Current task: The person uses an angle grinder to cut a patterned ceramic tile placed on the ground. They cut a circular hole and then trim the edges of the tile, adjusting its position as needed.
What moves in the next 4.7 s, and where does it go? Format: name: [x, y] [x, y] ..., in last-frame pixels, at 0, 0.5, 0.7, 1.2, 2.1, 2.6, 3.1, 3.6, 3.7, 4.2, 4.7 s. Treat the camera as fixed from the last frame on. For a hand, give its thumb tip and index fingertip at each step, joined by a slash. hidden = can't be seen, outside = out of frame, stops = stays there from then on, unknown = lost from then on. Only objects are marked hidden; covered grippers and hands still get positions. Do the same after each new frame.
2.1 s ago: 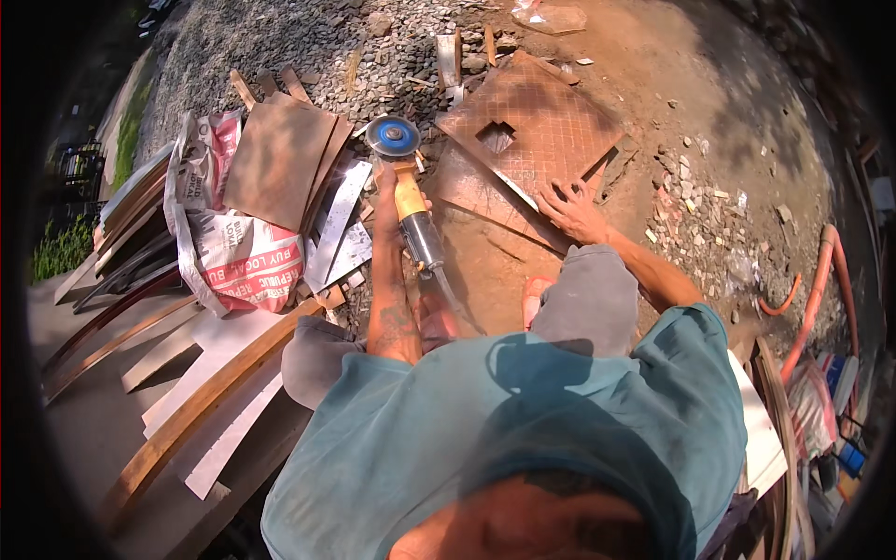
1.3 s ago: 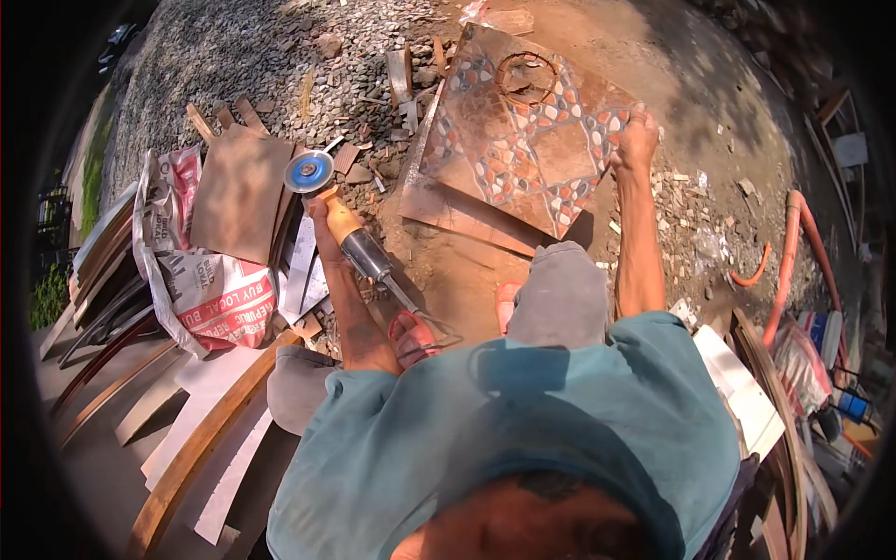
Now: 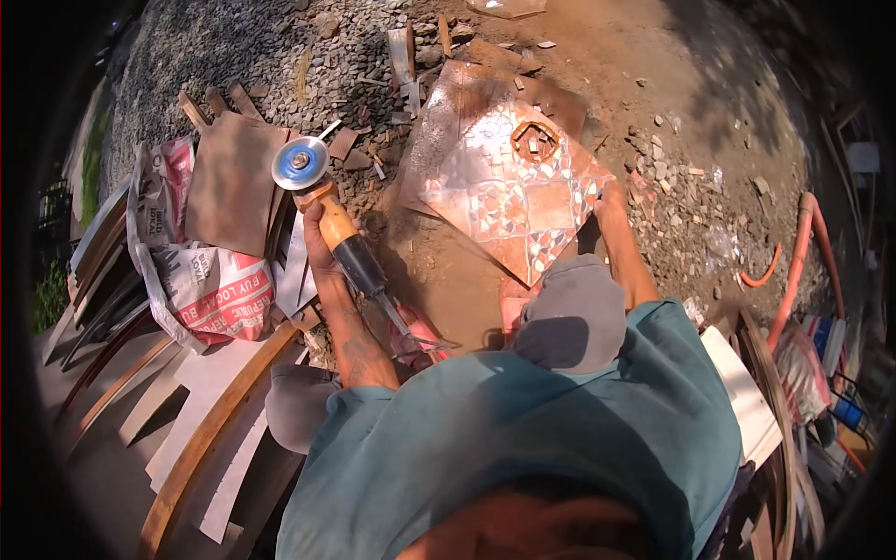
yellow angle grinder with blue disc: [332, 220] [391, 208] [400, 212] [382, 216] [401, 213] [400, 215] [464, 213] [431, 194] [435, 200] [477, 186] [485, 178]
pebble-patterned ceramic tile with round hole: [515, 189] [467, 182] [456, 185] [435, 182] [462, 185] [455, 145] stops
left hand: [314, 201]/[337, 196] [384, 185]/[405, 197] [394, 189]/[412, 199] [374, 192]/[397, 203] [393, 189]/[411, 195] [392, 186]/[411, 199] [463, 188]/[467, 199] [447, 199]/[432, 192] [447, 196]/[432, 195] [486, 198]/[465, 185] [496, 197]/[471, 177]
right hand: [605, 176]/[596, 171] [534, 240]/[526, 245] [535, 277]/[526, 282] [459, 253]/[450, 260] [500, 255]/[496, 256] [539, 157]/[538, 141] [460, 289]/[462, 242] [460, 231]/[449, 237] [468, 200]/[446, 215] [477, 192]/[450, 195] [483, 195]/[458, 203]

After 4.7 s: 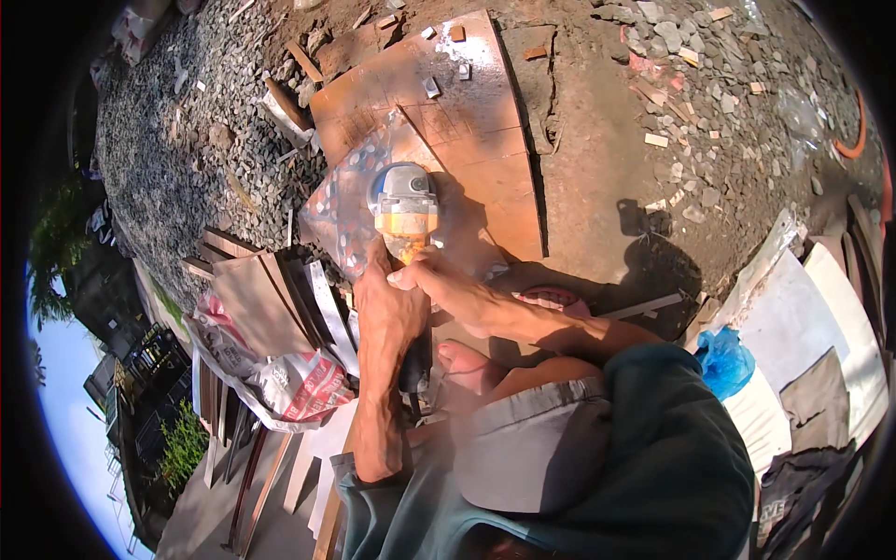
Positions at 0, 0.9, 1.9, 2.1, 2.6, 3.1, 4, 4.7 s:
yellow angle grinder with blue disc: [406, 235] [422, 243] [406, 255] [407, 254] [409, 251] [419, 236] [350, 316] [408, 289]
pebble-patterned ceramic tile with round hole: [367, 196] [367, 196] [367, 196] [367, 196] [367, 196] [367, 196] [367, 196] [379, 226]
left hand: [425, 257]/[396, 235] [442, 269]/[404, 245] [424, 293]/[376, 247] [427, 295]/[378, 246] [430, 290]/[380, 245] [434, 269]/[395, 245] [363, 328]/[358, 307] [414, 316]/[394, 281]
right hand: [398, 280]/[399, 275] [416, 272]/[400, 272] [392, 286]/[382, 286] [394, 284]/[380, 279] [400, 280]/[385, 280] [409, 269]/[406, 270] [514, 262]/[518, 270] [482, 313]/[470, 300]

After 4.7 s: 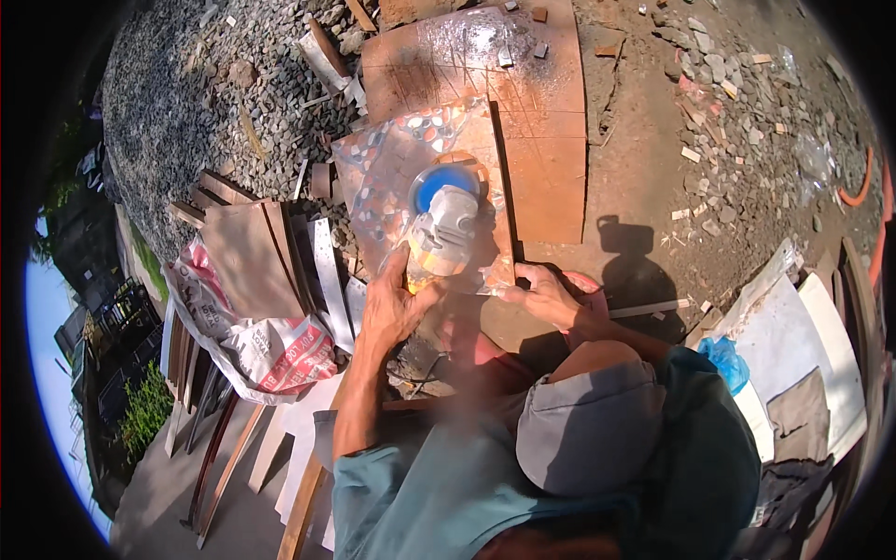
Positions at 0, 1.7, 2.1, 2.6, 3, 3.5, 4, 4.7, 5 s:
yellow angle grinder with blue disc: [435, 255] [460, 264] [459, 260] [338, 295] [327, 291] [404, 276] [450, 263] [453, 248] [458, 245]
pebble-patterned ceramic tile with round hole: [417, 182] [409, 197] [414, 193] [414, 207] [414, 209] [448, 174] [458, 125] [468, 120] [462, 116]
left hand: [441, 283]/[419, 245] [474, 294]/[439, 274] [481, 284]/[443, 274] [345, 302]/[347, 291] [331, 296]/[333, 281] [419, 303]/[399, 274] [456, 303]/[416, 248] [457, 288]/[426, 236] [468, 290]/[429, 235]
right hand: [503, 291]/[490, 277] [468, 306]/[484, 310] [470, 311]/[477, 314] [505, 244]/[516, 226] [452, 158]/[473, 126] [522, 122]/[522, 131] [550, 155]/[544, 140] stops

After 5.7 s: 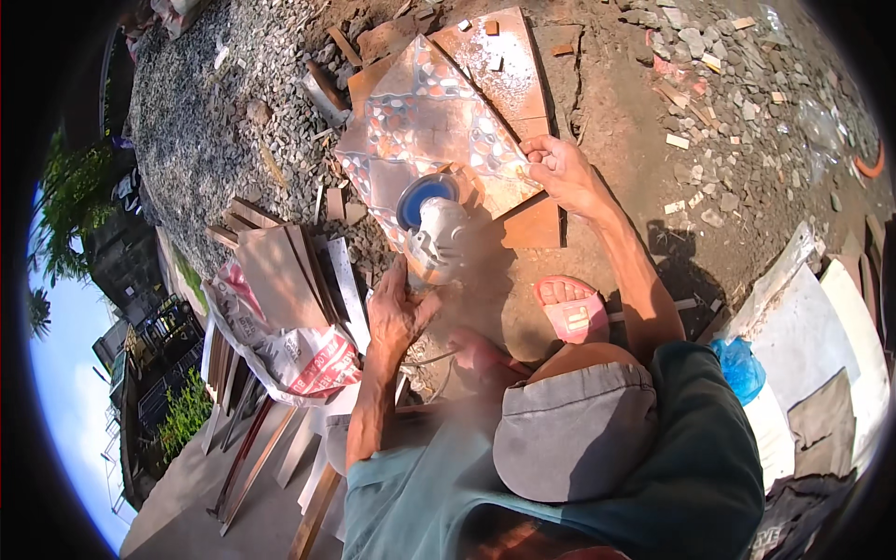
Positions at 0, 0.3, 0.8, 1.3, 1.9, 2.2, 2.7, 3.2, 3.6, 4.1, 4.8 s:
yellow angle grinder with blue disc: [430, 253] [440, 260] [417, 275] [438, 275] [439, 278] [435, 277] [439, 276] [443, 271] [445, 269] [442, 261] [448, 260]
pebble-patterned ceramic tile with round hole: [427, 140] [425, 143] [430, 163] stops
left hand: [449, 293]/[405, 253] [452, 302]/[412, 254] [426, 306]/[395, 266] [438, 305]/[419, 264] [445, 314]/[414, 272] [440, 312]/[408, 271] [441, 310]/[408, 268] [452, 306]/[417, 273] [451, 300]/[427, 279] [449, 284]/[427, 266] [465, 285]/[436, 267]
right hand: [528, 168]/[523, 153] [525, 169]/[525, 155] [528, 194]/[527, 177] [527, 206]/[527, 189] [524, 205]/[526, 186] [522, 206]/[524, 186] stops

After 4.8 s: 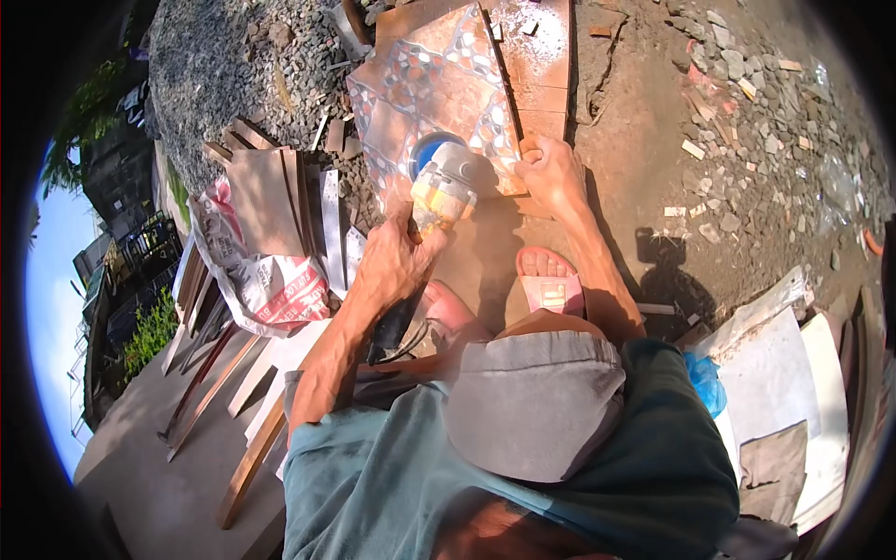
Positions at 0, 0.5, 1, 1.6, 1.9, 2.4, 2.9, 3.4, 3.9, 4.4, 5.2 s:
yellow angle grinder with blue disc: [435, 207] [390, 222] [421, 230] [432, 223] [434, 222] [421, 219] [331, 216] [373, 218] [403, 217] [409, 216] [416, 209]
pebble-patterned ceramic tile with round hole: [437, 108] [438, 111] [437, 114] [436, 113] [435, 113] [438, 111] [426, 113] [470, 98] stops
left hand: [447, 235]/[422, 212] [403, 255]/[377, 237] [416, 272]/[395, 218] [423, 266]/[406, 212] [430, 266]/[405, 210] [422, 258]/[394, 208] [342, 232]/[335, 212] [374, 246]/[366, 209] [405, 262]/[381, 208] [408, 259]/[383, 207] [419, 251]/[391, 204]
right hand: [520, 164]/[523, 150] [525, 166]/[528, 153] [526, 166]/[529, 152] [524, 166]/[530, 153] [525, 167]/[531, 156] [526, 167]/[534, 158] [472, 92]/[480, 91] [510, 177]/[515, 165] [493, 199]/[500, 194] [495, 203]/[502, 199] [493, 202]/[508, 192]

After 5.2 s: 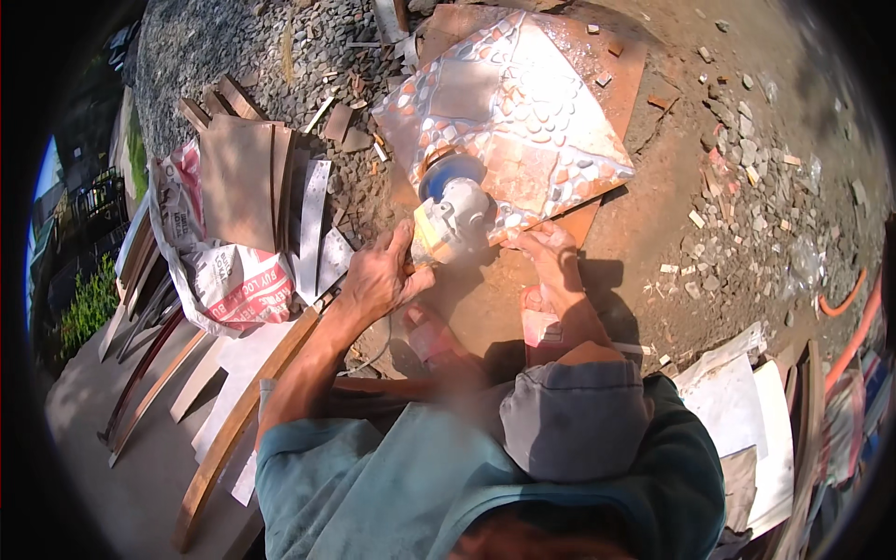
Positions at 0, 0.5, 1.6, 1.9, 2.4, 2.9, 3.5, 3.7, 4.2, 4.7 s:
yellow angle grinder with blue disc: [438, 231] [393, 227] [412, 230] [413, 228] [413, 234] [413, 233] [400, 235] [403, 233] [381, 221] [333, 221]
pebble-patterned ceramic tile with round hole: [504, 126] [507, 131] [496, 148] [496, 148] [496, 145] [495, 143] [493, 145] [493, 144] [494, 147] [525, 130]
left hand: [435, 277]/[410, 220] [404, 256]/[393, 223] [417, 257]/[407, 234] [418, 253]/[408, 231] [420, 261]/[402, 228] [418, 272]/[390, 223] [404, 265]/[395, 233] [403, 266]/[393, 234] [386, 248]/[378, 220] [334, 216]/[343, 209]
right hand: [512, 236]/[525, 227] [530, 208]/[526, 217] [492, 236]/[486, 254] [491, 237]/[488, 255] [492, 235]/[481, 245] [495, 233]/[482, 247] [512, 229]/[499, 235] [508, 229]/[496, 236] [522, 232]/[500, 236] [692, 189]/[635, 157]

